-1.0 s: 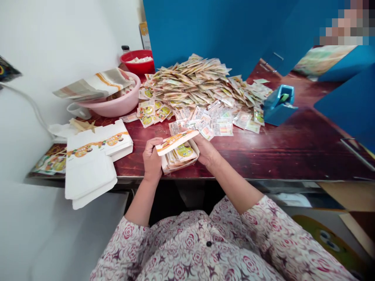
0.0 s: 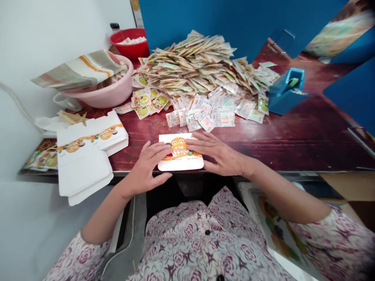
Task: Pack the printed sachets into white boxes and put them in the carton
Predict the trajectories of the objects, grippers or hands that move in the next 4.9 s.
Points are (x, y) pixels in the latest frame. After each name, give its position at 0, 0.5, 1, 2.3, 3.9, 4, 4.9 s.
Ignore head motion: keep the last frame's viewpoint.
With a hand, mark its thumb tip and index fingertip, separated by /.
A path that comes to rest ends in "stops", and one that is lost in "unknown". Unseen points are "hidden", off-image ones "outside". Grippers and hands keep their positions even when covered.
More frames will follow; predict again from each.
white printed box filled with sachets: (180, 152) (181, 147) (179, 145) (179, 144) (193, 132) stops
left hand: (170, 172)/(174, 150) (172, 160)/(181, 150) (182, 163)/(182, 145) (166, 158)/(167, 157) (200, 144)/(203, 146) stops
right hand: (198, 163)/(184, 147) (198, 155)/(186, 150) (187, 162)/(177, 145) (200, 150)/(196, 150) (304, 80)/(303, 89) (301, 81)/(302, 89) unknown

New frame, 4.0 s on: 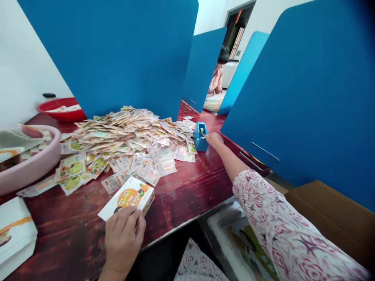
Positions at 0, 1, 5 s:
left hand: (139, 211)/(141, 214) (138, 211)/(141, 213) (262, 253)/(272, 251)

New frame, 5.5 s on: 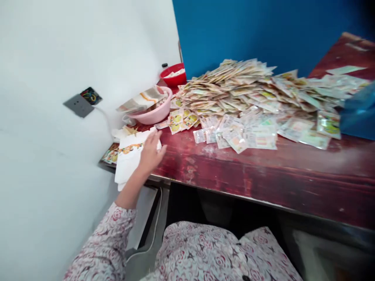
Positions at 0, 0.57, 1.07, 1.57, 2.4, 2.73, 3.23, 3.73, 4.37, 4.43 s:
empty white folding box with orange print: (134, 152) (136, 154) (181, 156) (212, 174) (195, 158) (207, 158) (208, 165) (211, 161) (215, 164) (214, 162)
left hand: (165, 145)/(161, 132) (135, 154)/(118, 143) (170, 166)/(165, 145) (213, 175)/(212, 150) (167, 142)/(184, 133) (188, 152)/(175, 135) unknown

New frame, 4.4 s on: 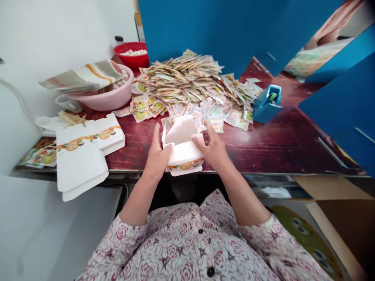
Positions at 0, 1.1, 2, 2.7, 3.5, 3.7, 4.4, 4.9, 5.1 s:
empty white folding box with orange print: (184, 147) (192, 146) (189, 152) (182, 148) (148, 146) (149, 141) (133, 134) stops
small stack of printed sachets: hidden hidden hidden hidden hidden hidden (190, 126) (196, 135) (196, 142)
left hand: (174, 145)/(159, 124) (187, 163)/(190, 152) (188, 162)/(166, 132) (175, 157)/(154, 129) (139, 150)/(113, 123) (137, 144)/(120, 125) (112, 133)/(111, 137) (179, 152)/(182, 140) (189, 150)/(189, 134)

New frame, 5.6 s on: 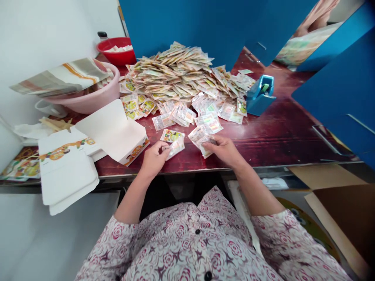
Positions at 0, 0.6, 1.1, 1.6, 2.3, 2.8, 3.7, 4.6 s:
small stack of printed sachets: (178, 147) (184, 153) (176, 156) (183, 162) (190, 155) stops
yellow-green printed sachet: (172, 136) (172, 136) (172, 136) (171, 136) (189, 151) hidden hidden hidden
left hand: (171, 149)/(170, 149) (173, 149)/(175, 147) (178, 156)/(178, 152) (177, 162)/(177, 162) (180, 157)/(185, 158) (184, 156)/(184, 151) (182, 160)/(184, 162) (188, 159)/(187, 155)
right hand: (200, 145)/(197, 142) (193, 157)/(187, 147) (178, 156)/(176, 156) (175, 139)/(174, 134) (209, 129)/(202, 115) (208, 129)/(207, 125) unknown

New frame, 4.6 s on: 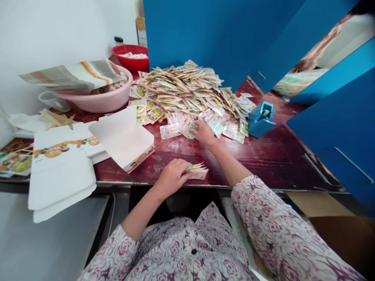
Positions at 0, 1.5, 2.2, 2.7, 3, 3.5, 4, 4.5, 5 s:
pale printed sachet: (170, 131) (170, 131) (170, 131) (170, 131) (170, 131) (170, 131) (168, 132) (199, 135) (193, 146)
yellow-green printed sachet: hidden (216, 128) (216, 126) (210, 136) (193, 154) hidden hidden hidden hidden
pale printed sachet: hidden (208, 137) (208, 137) (208, 137) (208, 137) (208, 137) (208, 137) (206, 141) (212, 154)
left hand: (193, 172)/(192, 168) (190, 172)/(191, 164) (188, 173)/(191, 163) (189, 174)/(189, 155) (190, 174)/(189, 155) (192, 175)/(188, 151) (189, 171)/(187, 151) (192, 173)/(192, 158) (194, 175)/(191, 156)
right hand: (190, 129)/(191, 123) (191, 154)/(189, 163) (210, 130)/(211, 125) (207, 140)/(204, 134) (196, 154)/(187, 153) (188, 156)/(186, 163) (172, 133)/(164, 128) (201, 137)/(194, 134) (189, 146)/(187, 148)

